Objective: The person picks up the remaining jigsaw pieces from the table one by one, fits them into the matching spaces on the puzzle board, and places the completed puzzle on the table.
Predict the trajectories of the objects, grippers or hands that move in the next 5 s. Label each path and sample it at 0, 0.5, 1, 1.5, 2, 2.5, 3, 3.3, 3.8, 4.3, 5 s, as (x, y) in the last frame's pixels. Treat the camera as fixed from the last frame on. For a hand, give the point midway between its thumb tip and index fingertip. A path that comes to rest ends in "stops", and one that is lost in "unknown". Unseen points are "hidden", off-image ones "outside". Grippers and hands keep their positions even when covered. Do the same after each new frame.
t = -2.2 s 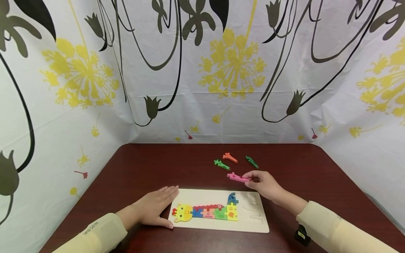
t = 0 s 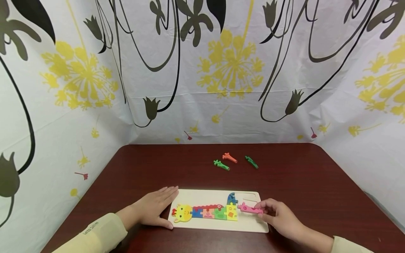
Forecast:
pink jigsaw leg piece: (250, 209) (249, 214) (249, 215) (249, 216) stops
right hand: (259, 213) (258, 217) (257, 219) (257, 219) (257, 220) (257, 222) (257, 223) (257, 223) (257, 223) (257, 222) (257, 210)

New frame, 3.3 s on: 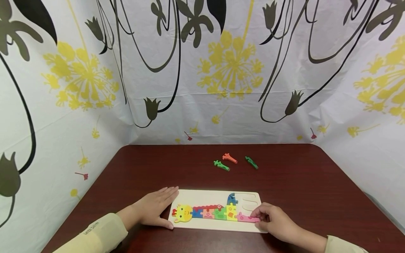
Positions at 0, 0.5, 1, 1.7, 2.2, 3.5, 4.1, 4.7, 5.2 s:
right hand: (257, 223) (257, 223) (257, 222) (257, 210) (253, 195) (237, 169) (233, 166) (231, 167) (230, 168)

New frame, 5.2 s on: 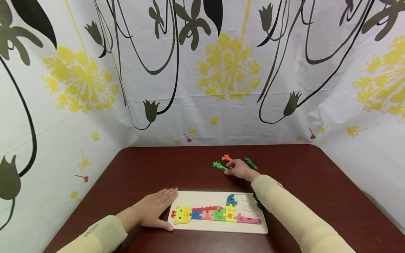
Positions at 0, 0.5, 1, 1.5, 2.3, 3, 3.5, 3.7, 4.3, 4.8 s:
light green jigsaw leg piece: (220, 167) (221, 167) (221, 167) (221, 168) (219, 164) (221, 163) (225, 165) (227, 166) (234, 170) (239, 176)
right hand: (229, 169) (229, 169) (229, 169) (229, 169) (229, 167) (231, 165) (236, 167) (238, 168) (244, 173) (250, 179)

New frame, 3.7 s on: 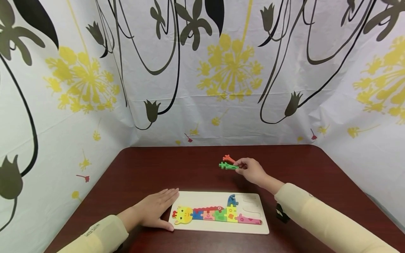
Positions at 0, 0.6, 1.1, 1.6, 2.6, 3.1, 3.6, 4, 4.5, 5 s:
light green jigsaw leg piece: (228, 167) (235, 170) (241, 176) (245, 183) (248, 197) (248, 204) (248, 208) (247, 209) stops
right hand: (239, 168) (245, 173) (251, 179) (256, 186) (259, 201) (258, 207) (258, 211) stops

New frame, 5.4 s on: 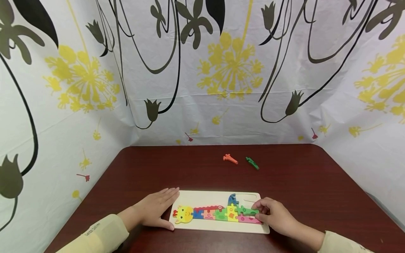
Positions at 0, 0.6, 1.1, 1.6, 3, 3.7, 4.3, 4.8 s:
right hand: (257, 214) (257, 214) (257, 215) (257, 215) (257, 207) (254, 185) (247, 171) (239, 162)

